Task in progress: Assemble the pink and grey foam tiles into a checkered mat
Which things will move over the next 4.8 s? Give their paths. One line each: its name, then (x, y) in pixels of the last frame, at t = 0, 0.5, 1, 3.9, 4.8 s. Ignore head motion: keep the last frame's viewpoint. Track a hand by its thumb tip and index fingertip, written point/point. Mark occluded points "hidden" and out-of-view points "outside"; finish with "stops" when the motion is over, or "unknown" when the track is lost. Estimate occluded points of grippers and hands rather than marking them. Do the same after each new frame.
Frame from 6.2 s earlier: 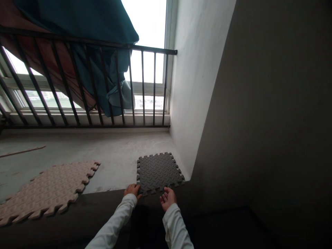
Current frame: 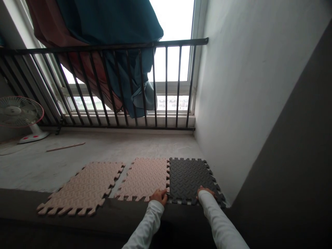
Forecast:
left hand: (165, 195)/(166, 190) (165, 199)/(168, 194) (166, 197)/(168, 193) (167, 173)/(169, 168) (170, 172)/(170, 170)

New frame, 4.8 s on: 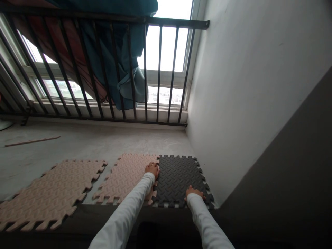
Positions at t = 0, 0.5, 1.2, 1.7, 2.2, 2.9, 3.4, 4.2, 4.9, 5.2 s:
pink foam tile: (53, 192) (53, 192) (53, 192) (53, 192) (55, 188) (128, 169) (172, 162) (174, 148) (175, 144) (174, 145)
left hand: (159, 170)/(159, 168) (160, 170)/(160, 167) (160, 163)/(160, 158) (134, 175)/(136, 169) (70, 213)/(68, 211) (150, 175)/(149, 167) (134, 191)/(126, 177) (130, 198)/(125, 183) stops
right hand: (188, 192)/(190, 186) (185, 195)/(188, 186) (181, 191)/(183, 186) (189, 195)/(190, 186) (187, 201)/(189, 188) (198, 223)/(195, 208) (197, 217)/(195, 204) (174, 163)/(185, 159) (175, 157)/(185, 154) (175, 157)/(184, 154)

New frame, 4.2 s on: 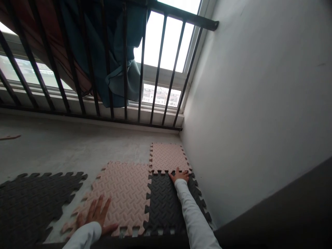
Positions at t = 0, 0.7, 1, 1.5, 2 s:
right hand: (168, 173)/(180, 168) (169, 166)/(180, 162) (169, 166)/(178, 162) (176, 165)/(181, 163) (178, 167)/(185, 163)

